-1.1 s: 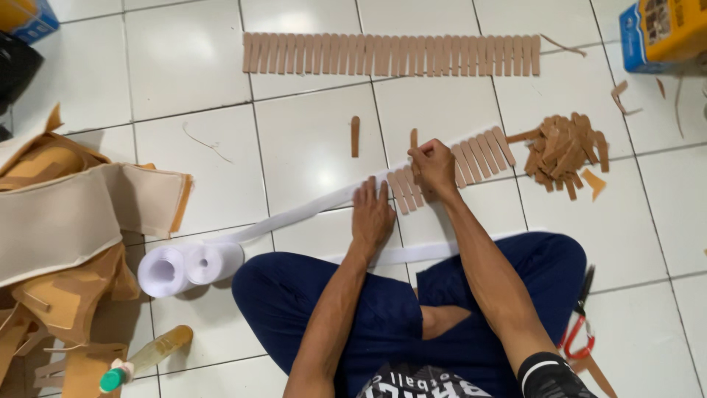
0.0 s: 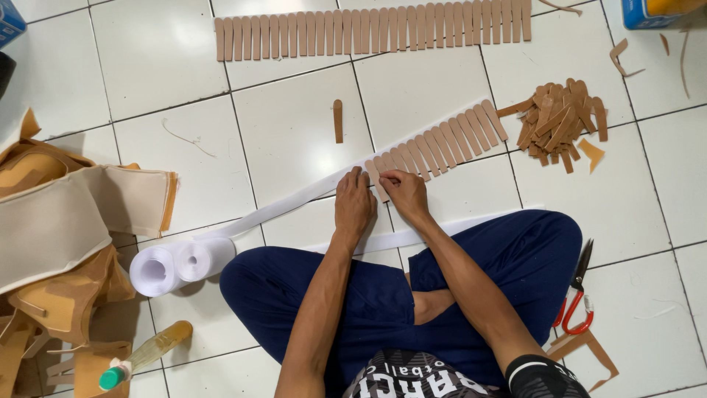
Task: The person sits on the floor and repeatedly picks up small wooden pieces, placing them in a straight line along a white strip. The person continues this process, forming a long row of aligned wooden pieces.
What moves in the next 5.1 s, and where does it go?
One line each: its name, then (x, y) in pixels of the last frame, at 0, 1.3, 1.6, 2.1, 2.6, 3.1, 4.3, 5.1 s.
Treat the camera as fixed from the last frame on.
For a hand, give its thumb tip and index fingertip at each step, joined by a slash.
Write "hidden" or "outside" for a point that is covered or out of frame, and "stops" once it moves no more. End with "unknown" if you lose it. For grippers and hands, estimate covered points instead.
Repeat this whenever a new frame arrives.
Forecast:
small flat brown piece: (377, 180) (379, 165) stops
small flat brown piece: (338, 121) (414, 146) (384, 173) (375, 178) (374, 176) (368, 164) stops
pair of white tape rolls: (180, 265) (180, 265) (180, 265) (180, 265) (180, 265) (180, 265) (166, 294) (127, 337)
plain white strip: (392, 239) (392, 239) (392, 239) (392, 239) (392, 239) (392, 239) (392, 239) (399, 205)
left hand: (367, 192)/(365, 174) (375, 193)/(371, 165) (371, 191)/(364, 167) (368, 192)/(363, 171) (369, 193)/(363, 172) (366, 199)/(366, 176) (189, 256)/(181, 256) (184, 296)/(186, 283)
right hand: (381, 180)/(382, 176) (417, 148)/(420, 150) (395, 173)/(398, 166) (379, 179)/(380, 176) (379, 177)/(381, 175) (367, 121)/(382, 100) (382, 165)/(385, 133) (413, 205)/(414, 192)

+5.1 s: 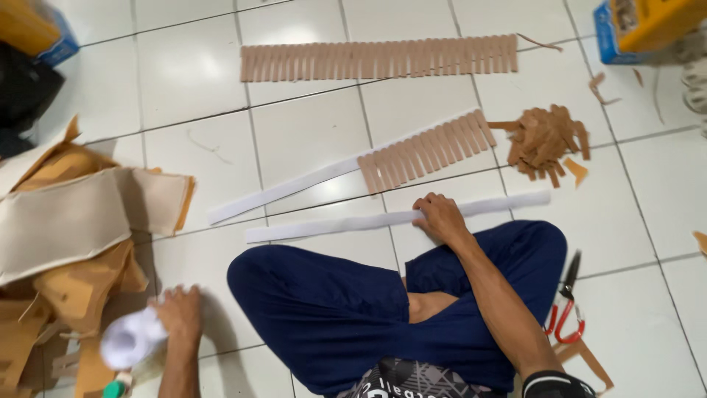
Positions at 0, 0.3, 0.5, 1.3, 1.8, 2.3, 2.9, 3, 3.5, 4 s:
small flat brown piece: hidden hidden hidden (499, 166) (368, 188) (369, 185) (370, 188) (371, 188) (331, 189) (377, 153)
pair of white tape rolls: (135, 336) (161, 318) stops
white strip partly lined with brown pieces: (353, 164) (353, 164) (353, 164) (353, 164) (353, 164) (353, 164) (353, 164) (361, 162) (335, 158) (362, 135)
plain white strip: (400, 218) (395, 228) (407, 245) (400, 253) stops
pile of flat brown pieces: (547, 142) (547, 142) (547, 142) (547, 142) (547, 142) (547, 142) (547, 142) (547, 142) (551, 151) (431, 196)
small yellow scrap: (576, 170) (576, 170) (576, 170) (576, 170) (576, 170) (576, 170) (576, 170) (576, 170) (576, 170) (480, 194)
left hand: (190, 304)/(193, 291) (227, 249)/(217, 238) (305, 208)/(298, 198) (342, 195)/(340, 182) (353, 197)/(356, 179) (355, 197)/(357, 181) (354, 204)/(359, 178) (353, 204)/(359, 179) (325, 199)/(319, 180) (356, 169)/(365, 146)
right hand: (414, 222)/(415, 210) (404, 229)/(404, 225) (413, 224)/(413, 214) (509, 160)/(508, 154) (371, 183)/(377, 182) (372, 183)/(379, 184) (387, 177)/(399, 176) (435, 156)/(457, 152) (501, 138)/(541, 123) (391, 200)/(418, 167)

